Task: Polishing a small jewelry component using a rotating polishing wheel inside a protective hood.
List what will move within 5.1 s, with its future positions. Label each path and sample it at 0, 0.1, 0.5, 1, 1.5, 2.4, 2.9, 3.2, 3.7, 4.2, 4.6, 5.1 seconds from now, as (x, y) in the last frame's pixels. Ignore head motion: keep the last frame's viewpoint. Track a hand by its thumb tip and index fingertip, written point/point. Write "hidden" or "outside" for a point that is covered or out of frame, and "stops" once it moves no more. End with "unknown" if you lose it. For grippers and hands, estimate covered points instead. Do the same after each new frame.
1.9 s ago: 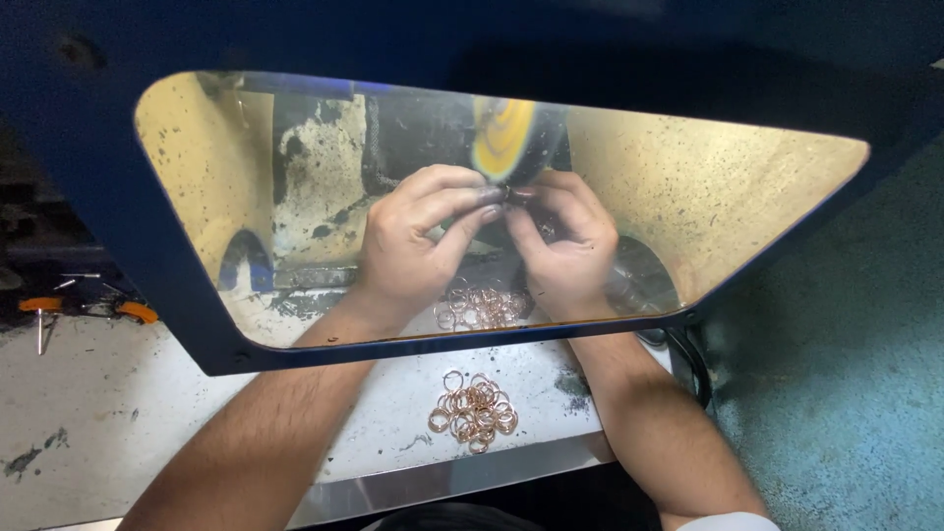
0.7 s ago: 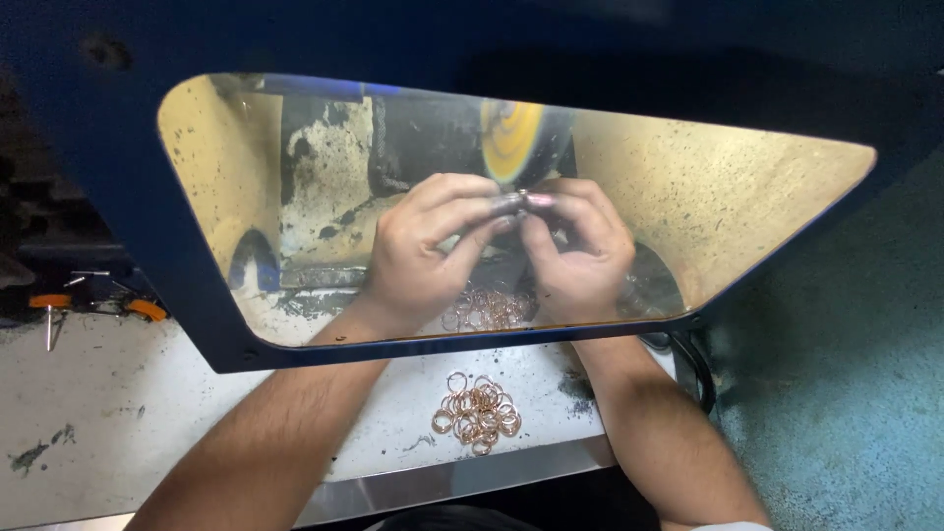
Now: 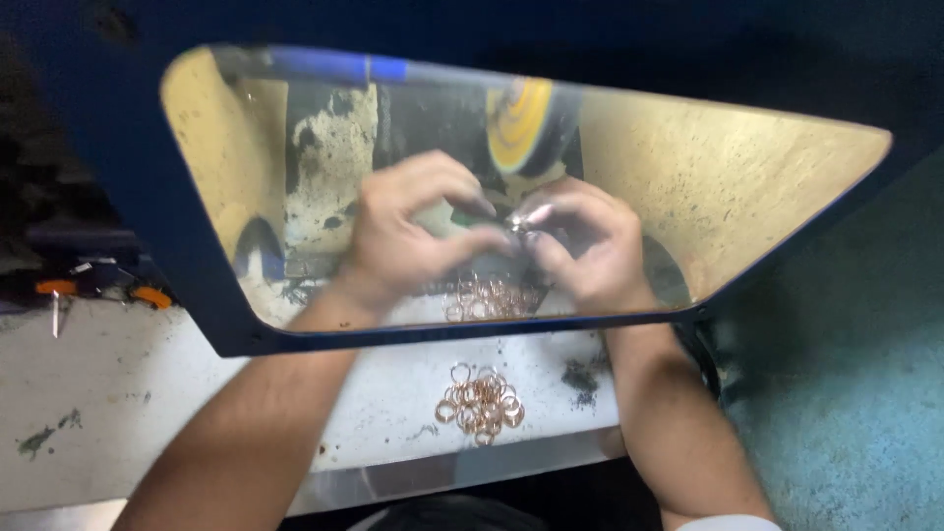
small rose-gold ring: (518, 226) (512, 259) (490, 285) hidden hidden hidden hidden hidden hidden hidden hidden hidden
small rose-gold ring: (462, 373) (462, 373) (462, 373) (462, 373) (478, 319) (510, 213) (511, 224) stops
left hand: (519, 234)/(493, 219) (491, 210)/(474, 208) (490, 193)/(478, 202) (478, 173)/(458, 195) (488, 185)/(474, 199) (500, 222)/(497, 207) (501, 219)/(502, 214) (517, 236)/(517, 225) (517, 239)/(517, 226) (516, 240)/(518, 230) (510, 238)/(516, 227) (505, 233)/(510, 221)
right hand: (524, 237)/(524, 222) (516, 258)/(515, 251) (502, 284)/(489, 282) (471, 339)/(479, 327) (454, 361)/(463, 350) (505, 223)/(506, 206) (510, 226)/(508, 210) (516, 217)/(511, 202) (521, 215)/(513, 205) (524, 219)/(517, 206) stops

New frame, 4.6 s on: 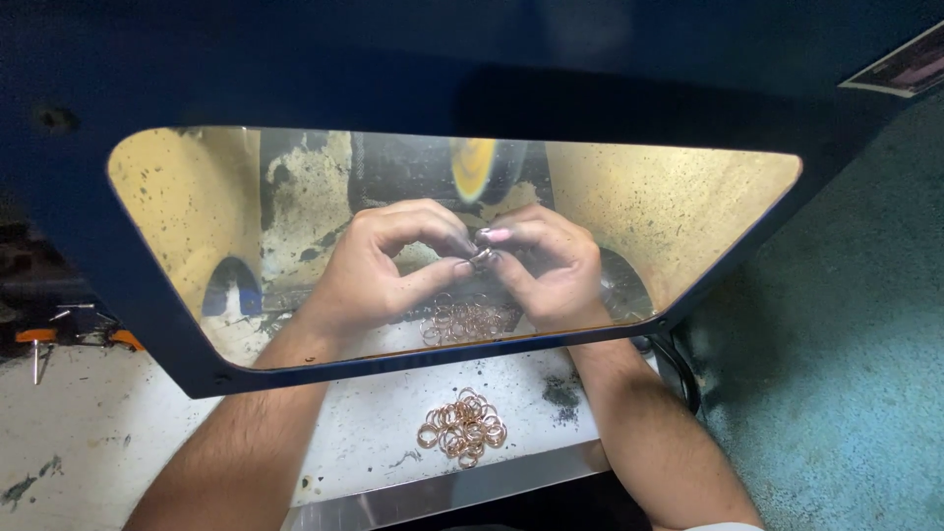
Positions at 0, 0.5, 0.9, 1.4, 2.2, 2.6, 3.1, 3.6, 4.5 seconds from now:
small rose-gold ring: (481, 257) (477, 254) (464, 245) (451, 236) (439, 227) (447, 234) (464, 240) (471, 217) (480, 220)
green polishing compound bar: hidden hidden (486, 232) (492, 226) (502, 220) (484, 240) hidden hidden hidden
left hand: (472, 265)/(476, 255) (467, 261)/(471, 249) (460, 254)/(460, 244) (444, 245)/(447, 237) (432, 232)/(437, 220) (446, 239)/(448, 229) (459, 241)/(462, 231) (464, 223)/(476, 224) (476, 223)/(491, 221)
right hand: (487, 248)/(481, 235) (486, 249)/(478, 236) (474, 241)/(478, 213) (479, 232)/(468, 201) (476, 220)/(493, 190) (457, 238)/(464, 214) (477, 239)/(476, 228) (467, 228)/(465, 208) (484, 228)/(489, 217)

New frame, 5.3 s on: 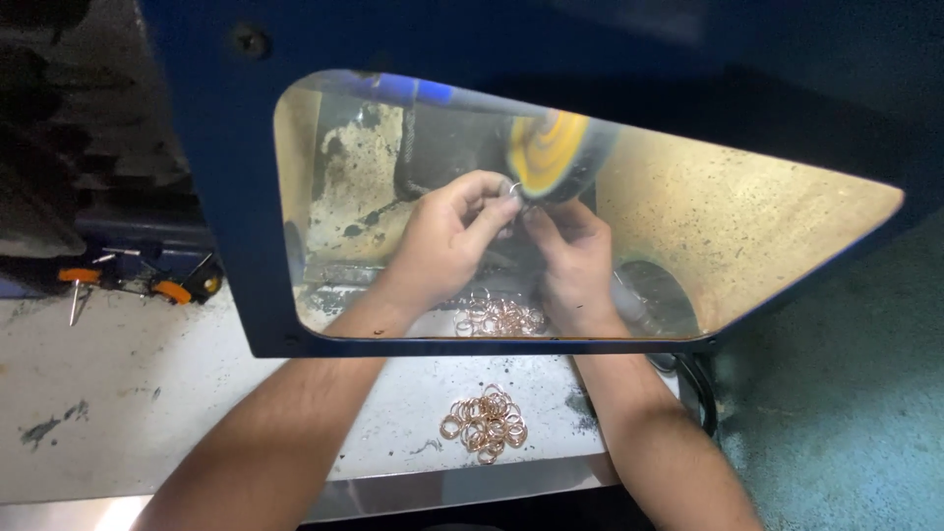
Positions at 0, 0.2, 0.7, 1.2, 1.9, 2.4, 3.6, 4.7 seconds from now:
small rose-gold ring: (518, 195) (536, 220) (523, 222) (522, 224) (521, 203) (516, 195) (536, 225) (536, 228)
left hand: (519, 200)/(526, 198) (530, 232)/(534, 235) (526, 230)/(522, 210) (517, 232)/(519, 223) (526, 207)/(528, 203) (515, 197)/(516, 192) (531, 234)/(537, 231) (531, 226)/(533, 226)
right hand: (520, 208)/(522, 199) (531, 235)/(533, 226) (527, 235)/(531, 225) (531, 230)/(534, 208) (532, 207)/(516, 204) (529, 210)/(517, 204) (532, 242)/(531, 232) (538, 226)/(536, 212)

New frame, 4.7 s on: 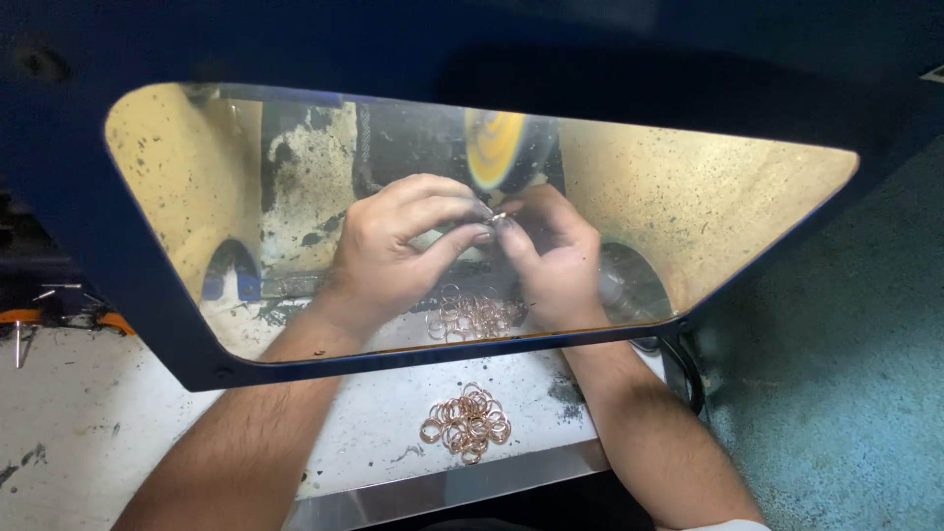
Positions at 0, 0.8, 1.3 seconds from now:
small rose-gold ring: (497, 220) (485, 199) (493, 205)
left hand: (488, 219)/(489, 218) (478, 195)/(477, 199) (491, 207)/(489, 206)
right hand: (501, 217)/(500, 202) (485, 199)/(473, 195) (494, 211)/(488, 212)

